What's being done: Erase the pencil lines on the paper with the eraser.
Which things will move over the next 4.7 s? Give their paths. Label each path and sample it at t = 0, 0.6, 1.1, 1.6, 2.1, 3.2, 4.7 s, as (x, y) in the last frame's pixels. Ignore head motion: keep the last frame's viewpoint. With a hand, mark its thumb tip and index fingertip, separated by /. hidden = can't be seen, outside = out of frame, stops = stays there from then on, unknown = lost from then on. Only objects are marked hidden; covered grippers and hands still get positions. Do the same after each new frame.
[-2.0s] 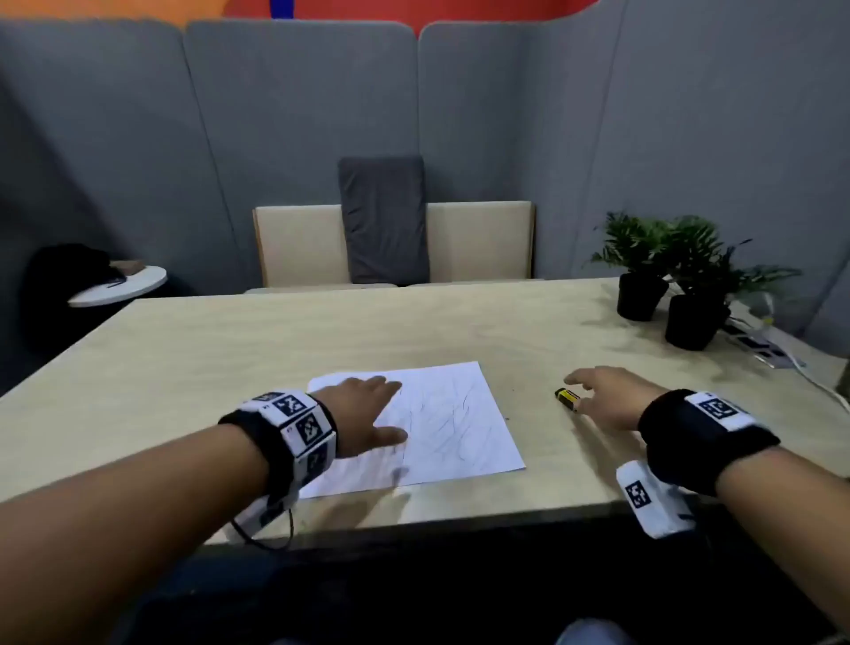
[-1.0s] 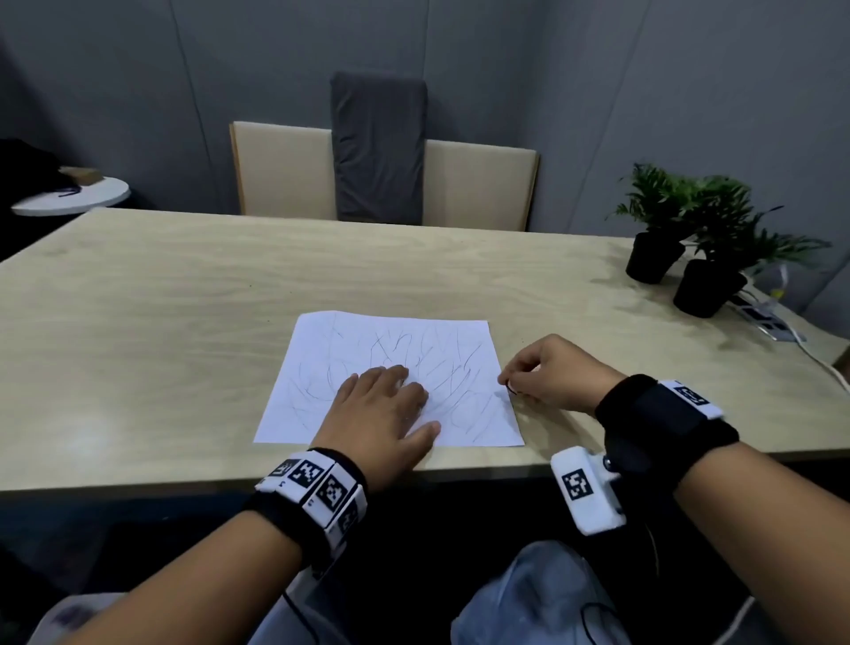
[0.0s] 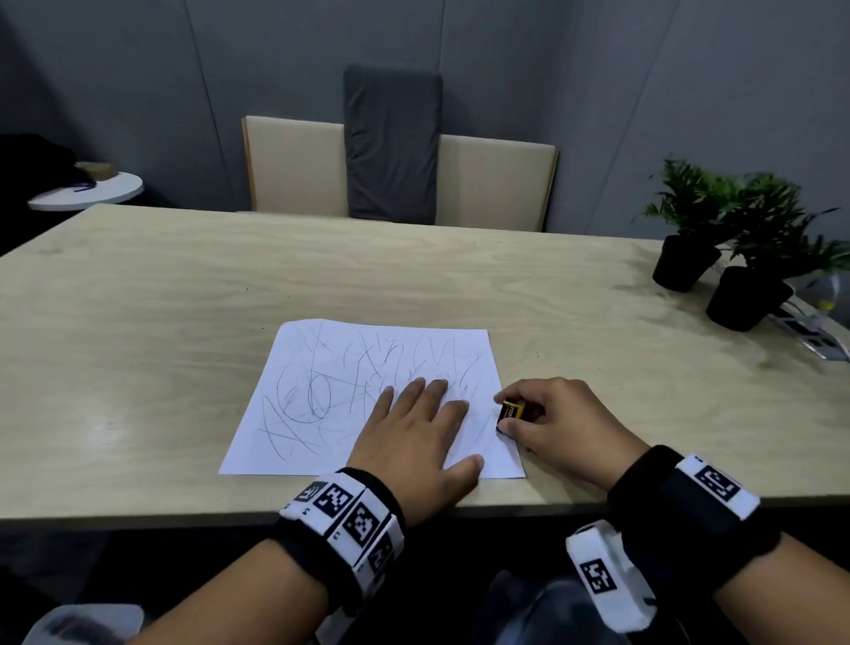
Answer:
eraser with black and yellow sleeve: (514, 412) (514, 401) (514, 402) (508, 411) (509, 411) (510, 408) (497, 401)
left hand: (476, 453)/(465, 397) (494, 465)/(466, 385) (489, 458)/(467, 385) (494, 462)/(472, 385) stops
right hand: (504, 420)/(493, 399) (509, 410)/(495, 391) (509, 413)/(498, 406) (505, 417)/(494, 411) (505, 419)/(496, 412) (504, 422)/(495, 418) (497, 408)/(491, 405)

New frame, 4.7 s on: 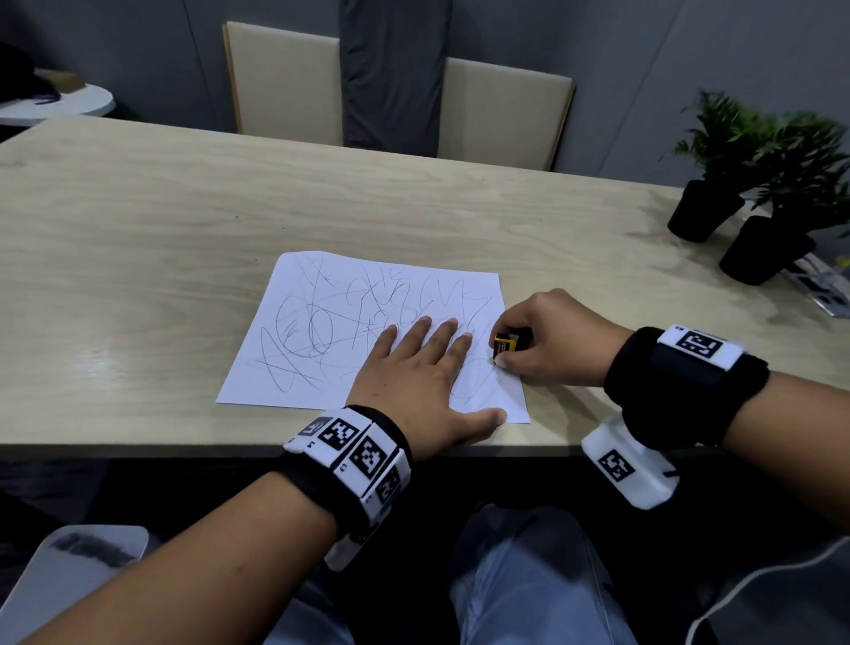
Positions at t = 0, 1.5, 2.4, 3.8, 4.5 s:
eraser with black and yellow sleeve: (506, 344) (508, 347) (512, 347) (508, 362) (510, 371)
right hand: (505, 351)/(498, 349) (504, 357)/(496, 355) (506, 363)/(497, 363) (505, 372)/(498, 373) (506, 382)/(498, 379)

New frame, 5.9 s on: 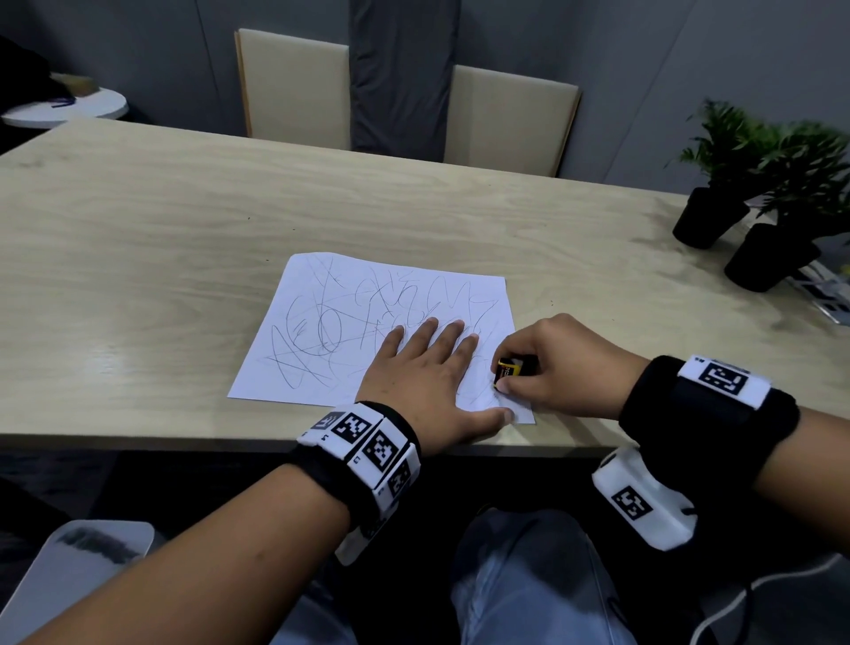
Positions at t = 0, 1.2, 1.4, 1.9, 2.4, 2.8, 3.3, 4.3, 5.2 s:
left hand: (510, 409)/(475, 328) (509, 407)/(476, 329) (510, 409)/(476, 328) (509, 408)/(475, 328) (510, 408)/(476, 328) (475, 382)/(468, 323) (471, 387)/(476, 334) stops
right hand: (506, 376)/(500, 376) (504, 380)/(499, 381) (505, 378)/(499, 381) (505, 385)/(499, 385) (509, 384)/(503, 386) (511, 381)/(505, 382) (504, 390)/(500, 392) (505, 390)/(501, 394) (500, 398)/(496, 400)

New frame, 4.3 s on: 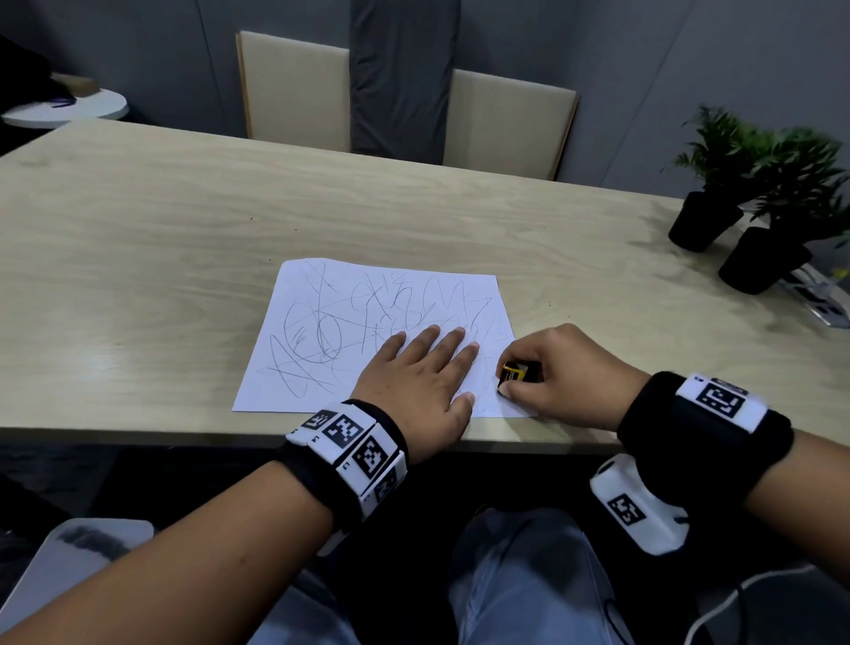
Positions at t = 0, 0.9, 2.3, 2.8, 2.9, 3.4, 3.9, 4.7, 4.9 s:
eraser with black and yellow sleeve: (515, 374) (506, 381) (500, 365) (505, 348) (503, 354) (505, 354) (505, 348) (491, 371) (494, 362)
left hand: (470, 387)/(474, 334) (470, 387)/(474, 335) (494, 399)/(471, 331) (494, 400)/(469, 327) (494, 399)/(469, 328) (494, 399)/(469, 328) (494, 401)/(469, 328) stops
right hand: (503, 388)/(500, 391) (499, 396)/(494, 398) (497, 374)/(489, 376) (499, 364)/(492, 363) (498, 363)/(491, 364) (501, 361)/(492, 363) (500, 358)/(493, 359) (489, 381)/(481, 382) (487, 381)/(477, 380)

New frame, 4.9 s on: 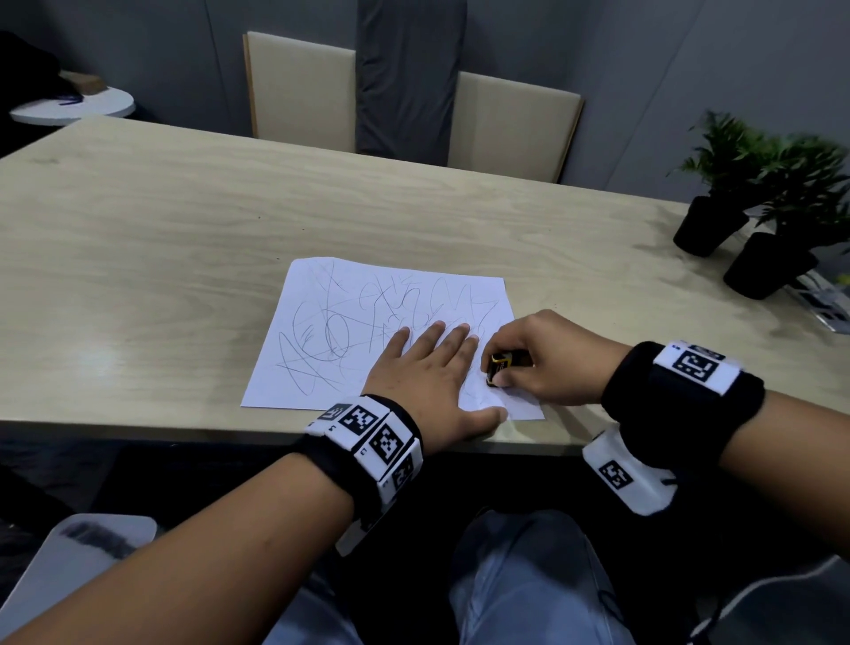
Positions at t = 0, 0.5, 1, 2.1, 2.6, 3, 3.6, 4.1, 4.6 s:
eraser with black and yellow sleeve: (501, 363) (501, 371) (503, 375) (488, 375) (483, 377) (488, 361) (476, 366) (476, 358) (481, 354)
left hand: (502, 407)/(476, 330) (501, 406)/(476, 330) (502, 406)/(476, 329) (498, 404)/(458, 324) (494, 401)/(458, 324) (499, 405)/(445, 320) stops
right hand: (494, 382)/(483, 381) (500, 385)/(486, 385) (504, 389)/(489, 389) (486, 385)/(477, 384) (479, 389)/(472, 389) (482, 378)/(473, 379) (473, 378)/(464, 380) (471, 378)/(462, 379) (474, 368)/(468, 368)

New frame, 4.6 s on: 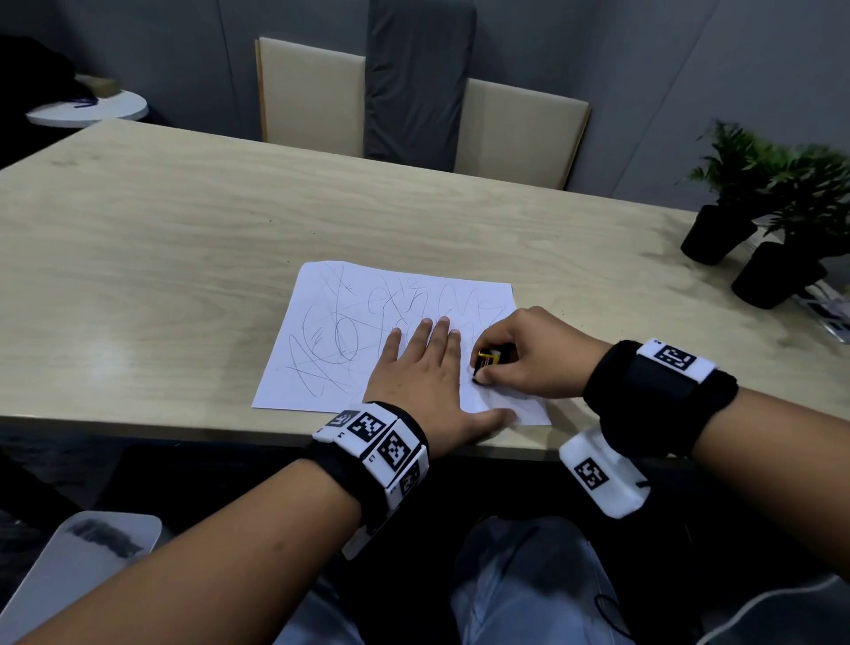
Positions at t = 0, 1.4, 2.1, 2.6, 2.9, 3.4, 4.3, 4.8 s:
eraser with black and yellow sleeve: (489, 359) (500, 355) (515, 344) (509, 365) (508, 377) (520, 349) (504, 340) (507, 330)
right hand: (481, 373)/(476, 373) (496, 366)/(492, 368) (506, 358)/(500, 359) (505, 377)/(500, 378) (507, 383)/(501, 385) (514, 362)/(508, 362) (494, 355)/(492, 355) (499, 344)/(498, 345)

